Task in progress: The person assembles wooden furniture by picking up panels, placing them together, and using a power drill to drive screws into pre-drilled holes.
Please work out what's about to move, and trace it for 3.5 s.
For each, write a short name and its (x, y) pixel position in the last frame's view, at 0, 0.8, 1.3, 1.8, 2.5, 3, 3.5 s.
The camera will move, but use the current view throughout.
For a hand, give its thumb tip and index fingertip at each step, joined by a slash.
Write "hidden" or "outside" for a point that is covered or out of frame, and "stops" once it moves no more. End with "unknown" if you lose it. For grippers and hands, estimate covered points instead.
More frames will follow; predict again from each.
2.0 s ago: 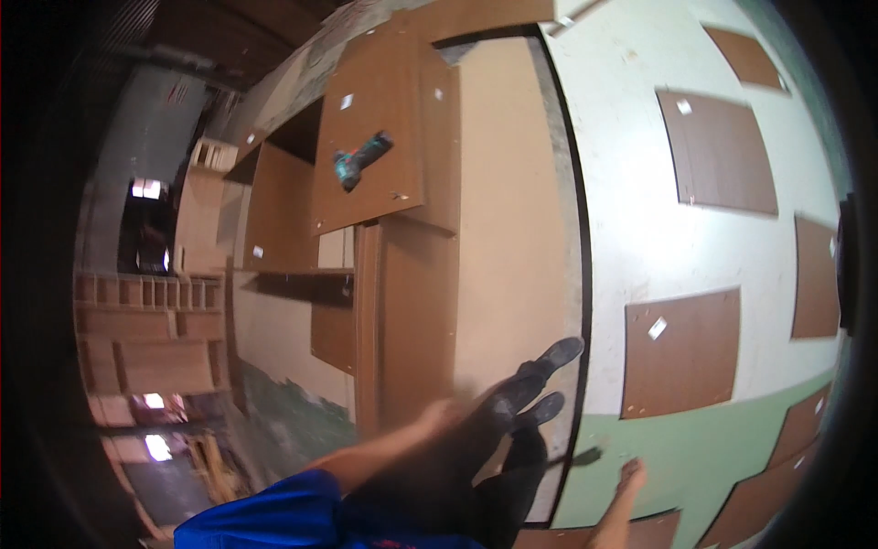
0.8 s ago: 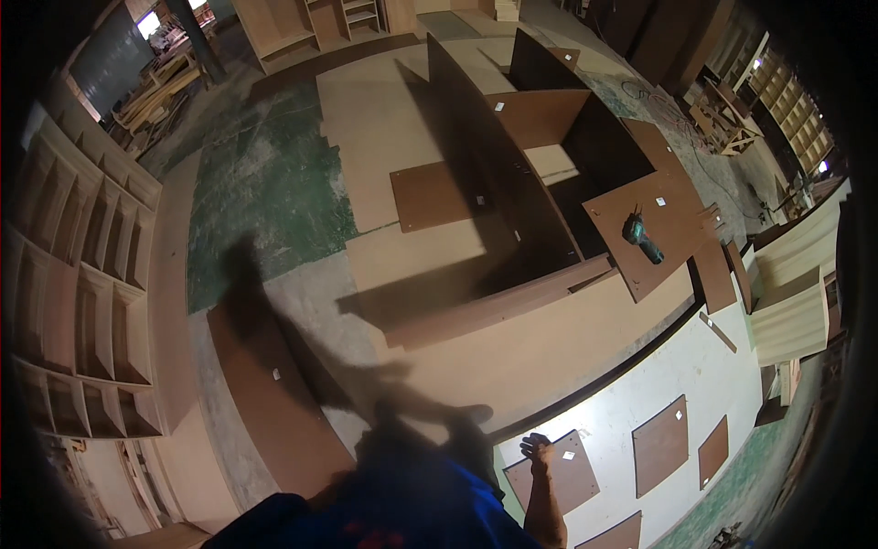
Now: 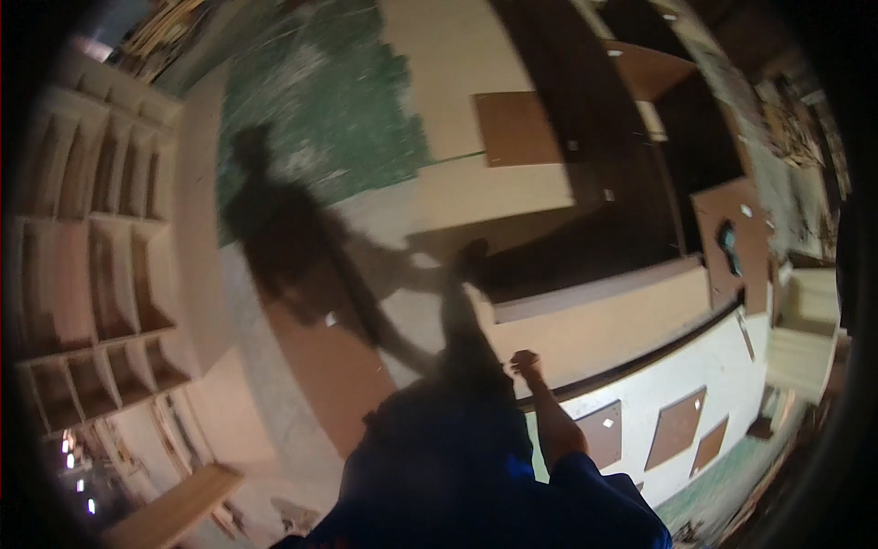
left hand: (362, 450)/(362, 450) (315, 261)/(315, 266) (395, 116)/(387, 119) (514, 95)/(510, 92) (549, 119)/(548, 124) (425, 87)/(421, 92) (492, 134)/(488, 137)
right hand: (518, 351)/(513, 358) (517, 304)/(512, 308) (420, 303)/(418, 307) (569, 233)/(564, 233) (426, 255)/(424, 257) (483, 244)/(481, 247) (409, 296)/(403, 296)

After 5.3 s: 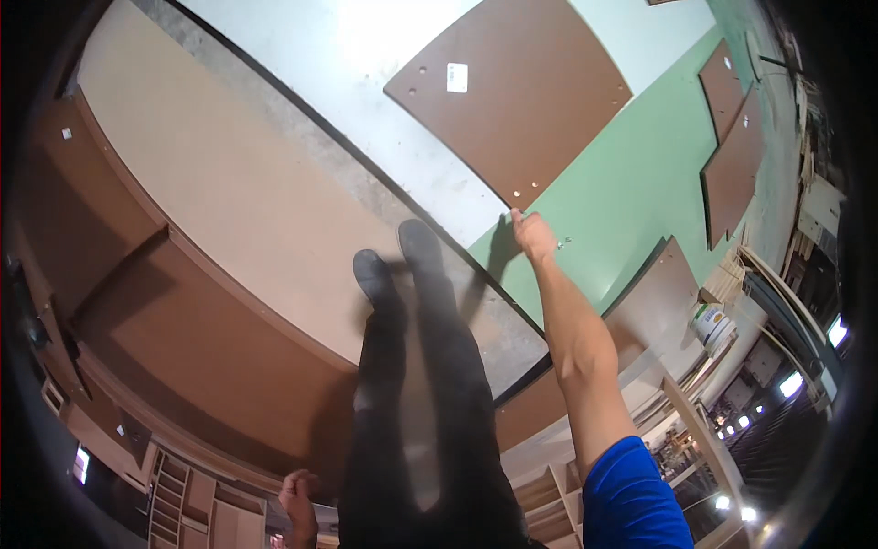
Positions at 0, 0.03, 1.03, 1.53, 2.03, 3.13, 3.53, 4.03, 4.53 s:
square brown wooden panel with a white label: (510, 93) (513, 96) (359, 399) (150, 488) (102, 466) (102, 463) (91, 457) (81, 476) (53, 426)
left hand: (301, 474)/(307, 470) (303, 470)/(308, 466) outside outside (117, 522)/(110, 515) unknown
right hand: (519, 219)/(532, 232) (515, 210)/(527, 224) (617, 362)/(633, 281) unknown

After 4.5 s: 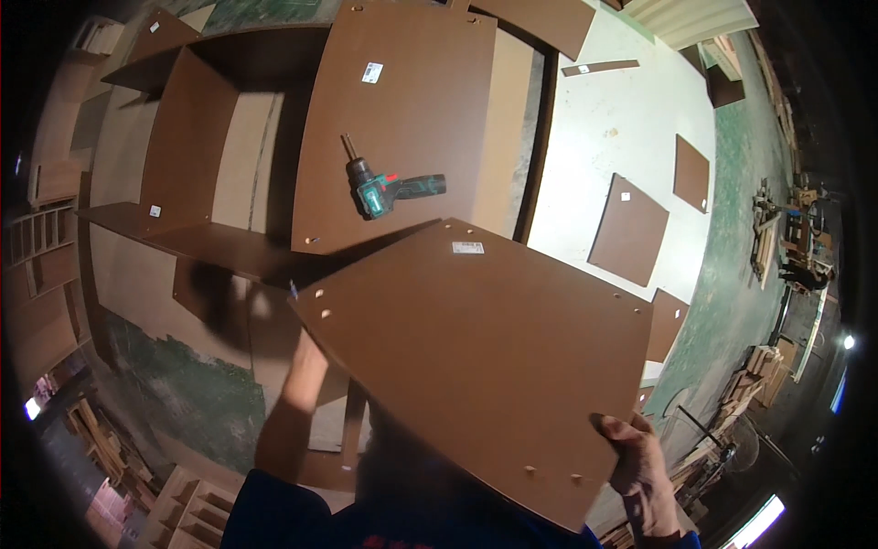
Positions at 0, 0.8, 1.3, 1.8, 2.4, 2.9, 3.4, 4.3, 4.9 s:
square brown wooden panel with a white label: (487, 354) (417, 329) (393, 339) (368, 340) (368, 339) (375, 325) (381, 321) (342, 315) (359, 309)
left hand: (320, 288)/(348, 287) (313, 334)/(328, 317) (288, 326)/(302, 298) (267, 302)/(286, 275) (259, 289)/(281, 265) (263, 269)/(290, 253) (259, 257)/(281, 247) (169, 272)/(204, 265) (168, 297)/(198, 271)
right hand: (613, 418)/(601, 398) (571, 280)/(563, 274) (502, 331)/(500, 298) (477, 356)/(481, 325) (458, 357)/(464, 325) (477, 319)/(466, 304) (489, 297)/(475, 293) (520, 328)/(505, 323) (530, 320)/(518, 312)

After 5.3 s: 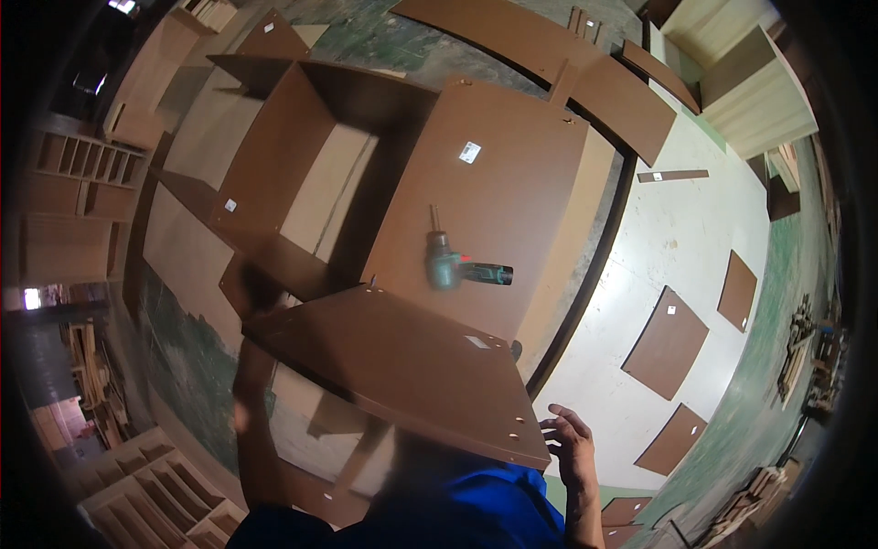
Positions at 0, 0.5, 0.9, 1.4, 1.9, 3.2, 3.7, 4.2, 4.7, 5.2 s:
square brown wooden panel with a white label: (409, 371) (412, 386) (393, 361) (413, 330) (410, 334) (527, 358) (597, 255) (511, 234) (499, 221) (500, 220)
left hand: (269, 320)/(282, 309) (354, 377)/(356, 373) (398, 363)/(396, 362) (425, 390)/(432, 390) (436, 372)/(441, 366) (440, 299)/(461, 278) (455, 277)/(482, 257) (426, 300)/(441, 289) (442, 293)/(450, 292) (440, 295)/(450, 290)
right hand: (561, 418)/(552, 411) (541, 413)/(557, 394) (442, 477)/(447, 403) (443, 406)/(463, 399) (440, 406)/(466, 409) (699, 434)/(736, 401) (740, 360)/(778, 284) (485, 286)/(495, 205) (395, 285)/(412, 216) (423, 256)/(436, 185)

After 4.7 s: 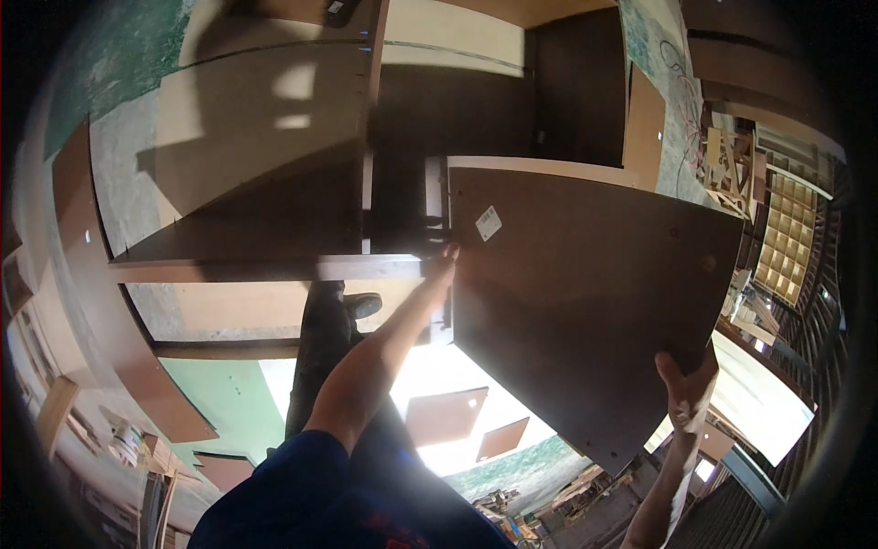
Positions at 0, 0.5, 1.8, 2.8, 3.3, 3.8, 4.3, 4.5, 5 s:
square brown wooden panel with a white label: (590, 302) (589, 300) (546, 284) (497, 291) stops
left hand: (456, 244)/(450, 244) (459, 247)/(454, 245) (411, 256)/(413, 246) (336, 238)/(346, 232) (413, 191)/(418, 171) (412, 152)/(413, 126) (389, 252)/(378, 258) (345, 279)/(340, 279) (286, 261)/(284, 260)
right hand: (662, 352)/(681, 323) (662, 344)/(684, 317) (594, 396)/(628, 355) (538, 472)/(568, 444) (560, 477)/(556, 459) (331, 425)/(322, 425) (389, 420)/(382, 414) (392, 428)/(386, 423) (316, 439)/(310, 432)

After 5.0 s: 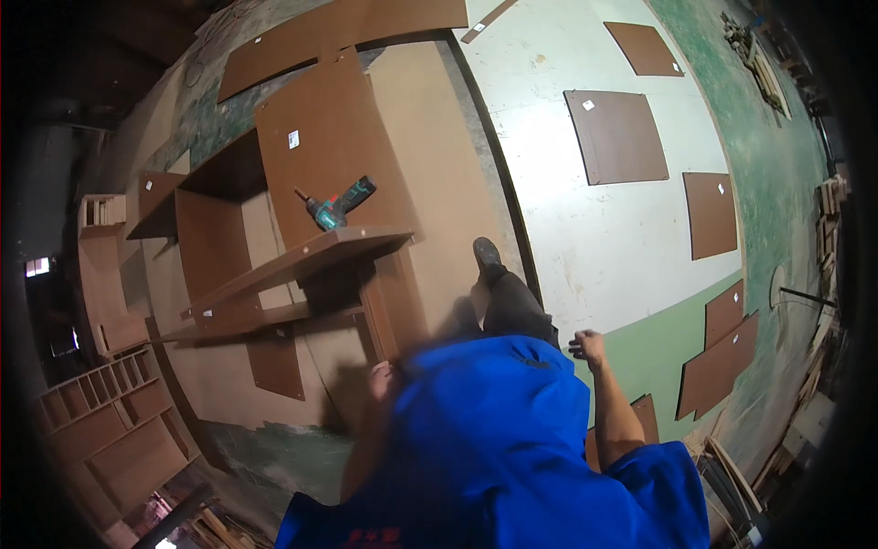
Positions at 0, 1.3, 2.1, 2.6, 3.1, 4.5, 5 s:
left hand: (380, 365)/(385, 364) (398, 365)/(402, 363) (420, 292)/(422, 288) (495, 178)/(500, 175) (434, 81)/(438, 81) outside/(323, 1) (361, 8)/(367, 11)
right hand: (572, 331)/(569, 334) (570, 390)/(569, 390) (571, 360)/(569, 366) (594, 225)/(591, 229) (588, 124)/(585, 133) outside outside

